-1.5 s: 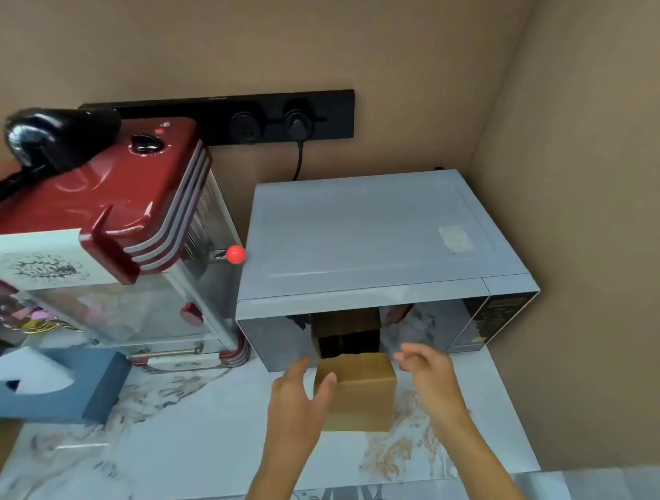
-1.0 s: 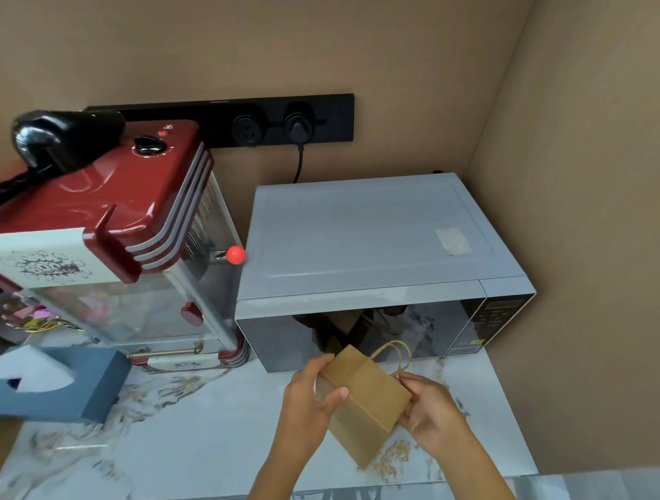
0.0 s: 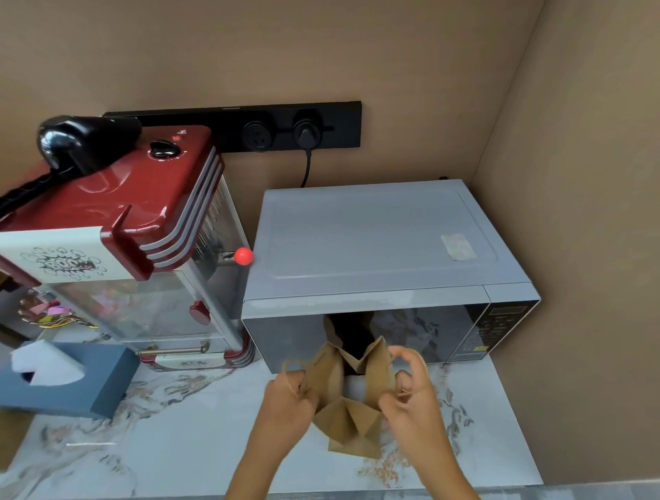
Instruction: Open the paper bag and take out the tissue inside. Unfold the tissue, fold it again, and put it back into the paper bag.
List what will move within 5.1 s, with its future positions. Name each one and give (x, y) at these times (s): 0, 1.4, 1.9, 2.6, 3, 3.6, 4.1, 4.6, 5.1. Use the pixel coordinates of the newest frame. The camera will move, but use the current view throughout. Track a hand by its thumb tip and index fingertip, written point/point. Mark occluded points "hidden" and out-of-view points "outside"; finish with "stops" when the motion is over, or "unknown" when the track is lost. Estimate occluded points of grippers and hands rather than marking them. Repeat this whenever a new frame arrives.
brown paper bag with handles: (352, 400) (362, 419) (369, 403) (360, 413) (360, 413) (360, 413) (360, 413) (360, 413) (358, 395)
white tissue: (354, 388) (354, 388) (352, 383) (349, 375) (367, 354) (375, 335) (388, 310) (382, 336) (387, 357)
left hand: (310, 398)/(303, 404) (312, 423)/(333, 372) (325, 420)/(348, 356) (322, 367)/(331, 344) (347, 317)/(355, 351) (372, 321)/(364, 310) (349, 307)/(357, 300) (369, 317)/(365, 313) (345, 385)/(348, 363)
right hand: (389, 401)/(381, 354) (432, 427)/(402, 424) (366, 416)/(348, 403) (414, 371)/(372, 357) (424, 347)/(379, 315) (397, 323)/(378, 317) (424, 298)/(399, 291) (394, 297)/(407, 269) (387, 368)/(382, 363)

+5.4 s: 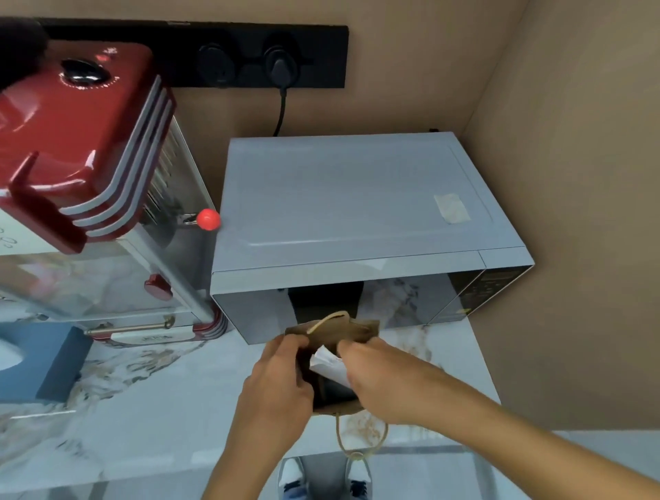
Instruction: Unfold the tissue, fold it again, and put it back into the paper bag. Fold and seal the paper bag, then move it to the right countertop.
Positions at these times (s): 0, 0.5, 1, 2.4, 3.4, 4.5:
brown paper bag with handles: (335, 371) (343, 369) (340, 358) (342, 364) (331, 352) (341, 382)
left hand: (296, 375)/(312, 340) (303, 395)/(308, 327) (300, 387)/(301, 321) (307, 381)/(303, 322) (330, 393)/(296, 306) (300, 379)/(299, 382)
right hand: (362, 373)/(358, 379) (318, 373)/(319, 372) (331, 373)/(333, 370) (338, 387)/(335, 381) (328, 372)/(323, 367) (388, 358)/(371, 351)

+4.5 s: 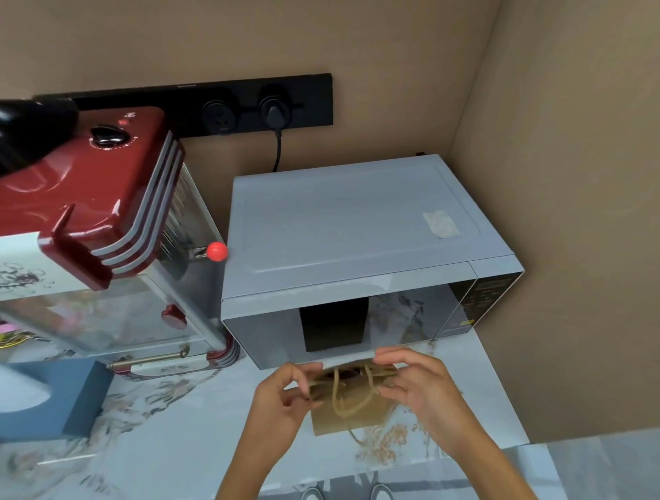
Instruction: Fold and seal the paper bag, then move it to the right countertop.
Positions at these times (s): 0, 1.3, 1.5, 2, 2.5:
brown paper bag with handles: (349, 398) outside outside outside outside
left hand: (309, 398)/(307, 399) outside outside outside outside
right hand: (392, 372)/(374, 365) (575, 491)/outside outside outside outside

